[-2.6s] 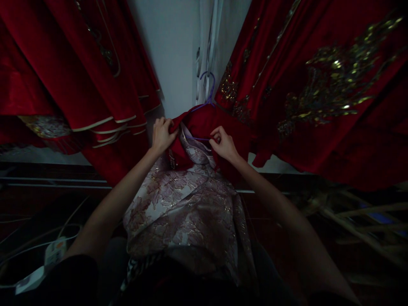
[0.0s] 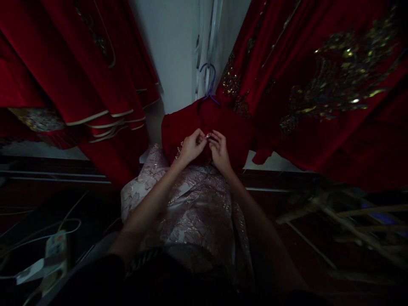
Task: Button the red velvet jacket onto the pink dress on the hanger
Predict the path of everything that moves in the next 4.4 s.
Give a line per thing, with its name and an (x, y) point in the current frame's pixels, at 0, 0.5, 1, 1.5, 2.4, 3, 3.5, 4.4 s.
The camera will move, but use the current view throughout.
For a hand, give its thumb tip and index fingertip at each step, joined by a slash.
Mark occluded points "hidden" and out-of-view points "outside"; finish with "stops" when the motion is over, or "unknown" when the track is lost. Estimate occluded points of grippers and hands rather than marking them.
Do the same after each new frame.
left hand: (207, 140)/(206, 140) (205, 144)/(206, 141) (197, 148)/(198, 147) (185, 150)/(181, 146) (186, 148)/(184, 145) (182, 150)/(183, 147) (196, 155)/(191, 150) (219, 170)/(220, 164)
right hand: (209, 146)/(212, 132) (216, 164)/(217, 155) (206, 165)/(210, 158) (197, 153)/(194, 147) (189, 147)/(186, 145) (188, 146)/(185, 144) (214, 164)/(209, 159) (222, 170)/(220, 159)

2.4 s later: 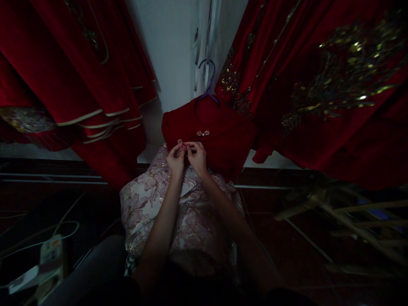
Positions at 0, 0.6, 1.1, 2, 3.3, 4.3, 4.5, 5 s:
left hand: (185, 148)/(183, 144) (181, 149)/(182, 146) (195, 154)/(190, 149) (220, 170)/(220, 164) (193, 164)/(196, 155) (186, 164)/(174, 150) (184, 165)/(173, 150) (186, 159)/(180, 152)
right hand: (189, 147)/(185, 144) (188, 146)/(184, 143) (214, 164)/(210, 158) (223, 170)/(220, 158) (213, 173)/(211, 166) (212, 171)/(212, 166) (212, 171)/(212, 166) (210, 164)/(212, 159)

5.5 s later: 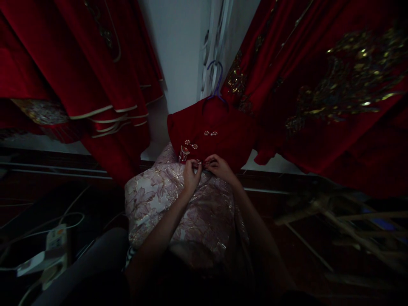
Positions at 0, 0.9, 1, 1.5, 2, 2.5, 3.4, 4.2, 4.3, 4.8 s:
right hand: (205, 166)/(207, 161) (205, 163)/(203, 161) (205, 163)/(203, 162) (204, 164)/(202, 162) (205, 164)/(202, 162) (205, 164)/(202, 162) (204, 168)/(204, 162) (213, 163)/(211, 160) (211, 166)/(209, 162) (207, 167)/(206, 163)

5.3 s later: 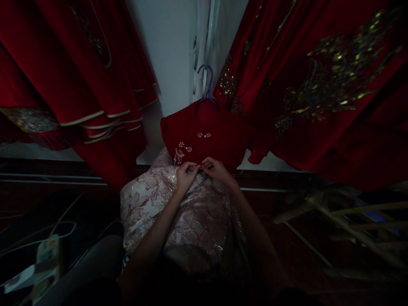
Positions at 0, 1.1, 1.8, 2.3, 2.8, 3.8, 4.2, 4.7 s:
left hand: (199, 165)/(196, 164) (194, 145)/(194, 148) (207, 138)/(206, 135) (207, 138)/(209, 136) (206, 135)/(209, 133) (207, 135)/(210, 136) (209, 136)/(209, 134) (202, 132)/(204, 126)
right hand: (203, 168)/(203, 165) (206, 172)/(206, 169) (208, 177)/(206, 174) (213, 137)/(214, 132) (199, 112)/(206, 111) unknown

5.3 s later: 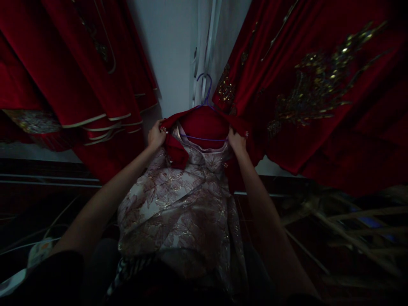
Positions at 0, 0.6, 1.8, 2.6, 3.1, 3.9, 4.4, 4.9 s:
red velvet jacket: (204, 130) (177, 155) (157, 167) stops
left hand: (165, 130)/(164, 121) (155, 152)/(153, 152) (196, 141)/(195, 140) (203, 158)/(203, 157) (212, 148)/(213, 150) (159, 132)/(160, 135) (155, 133)/(157, 136) (163, 127)/(161, 133)
right hand: (228, 123)/(227, 125) (236, 130)/(233, 132) (238, 149)/(238, 149) (247, 135)/(245, 137) (235, 124)/(234, 125) (239, 118)/(241, 121) stops

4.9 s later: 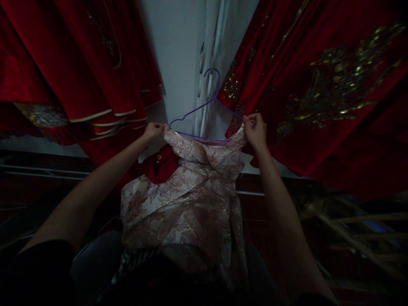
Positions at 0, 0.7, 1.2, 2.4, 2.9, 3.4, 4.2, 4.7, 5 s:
red velvet jacket: (161, 165) (161, 162) (157, 151) (175, 135) (171, 129) (168, 129) (195, 129) (204, 130) (207, 131)
left hand: (168, 124)/(165, 129) (169, 135)/(166, 137) (162, 130)/(162, 132) (199, 102)/(197, 102) (186, 101)/(186, 105) (185, 103)/(184, 109) (179, 123)/(177, 113) (181, 125)/(181, 118) (180, 124)/(178, 118)
right hand: (245, 116)/(247, 119) (241, 118)/(242, 124) (239, 119)/(241, 124) (236, 118)/(239, 126) unknown

